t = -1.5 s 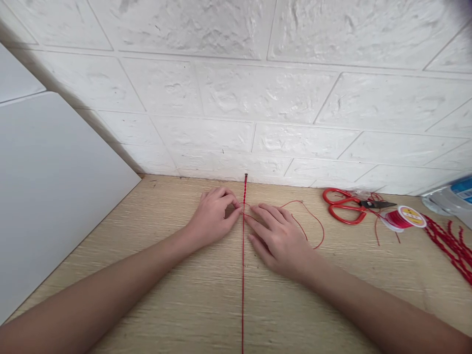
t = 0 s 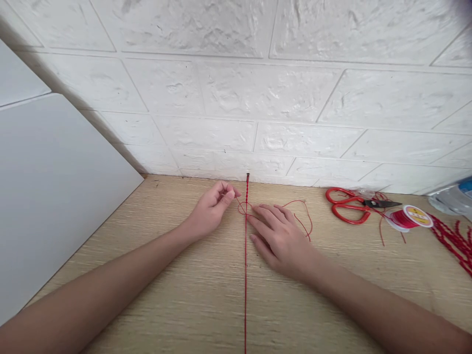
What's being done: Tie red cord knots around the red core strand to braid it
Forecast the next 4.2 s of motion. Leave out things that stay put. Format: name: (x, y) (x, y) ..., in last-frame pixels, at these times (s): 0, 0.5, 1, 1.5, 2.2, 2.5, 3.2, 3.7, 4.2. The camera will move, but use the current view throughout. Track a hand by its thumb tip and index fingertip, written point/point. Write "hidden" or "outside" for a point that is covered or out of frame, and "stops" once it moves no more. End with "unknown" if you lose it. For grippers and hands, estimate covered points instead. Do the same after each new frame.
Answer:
left hand: (236, 192)/(234, 198) (240, 210)/(237, 205) (233, 195)/(230, 200) (207, 175)/(205, 180) (233, 206)/(233, 207) (229, 197)/(230, 199) (201, 173)/(197, 177) (235, 209)/(235, 206) (232, 204)/(232, 206)

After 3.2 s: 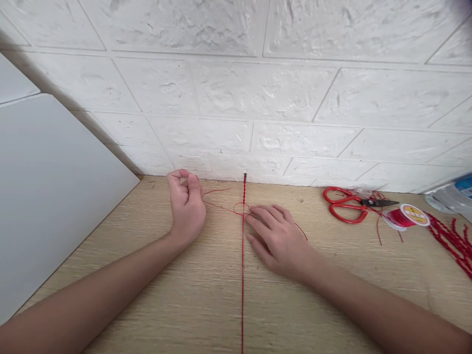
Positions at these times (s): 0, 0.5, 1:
left hand: (196, 174)/(193, 178) (232, 210)/(233, 207) (229, 205)/(229, 207)

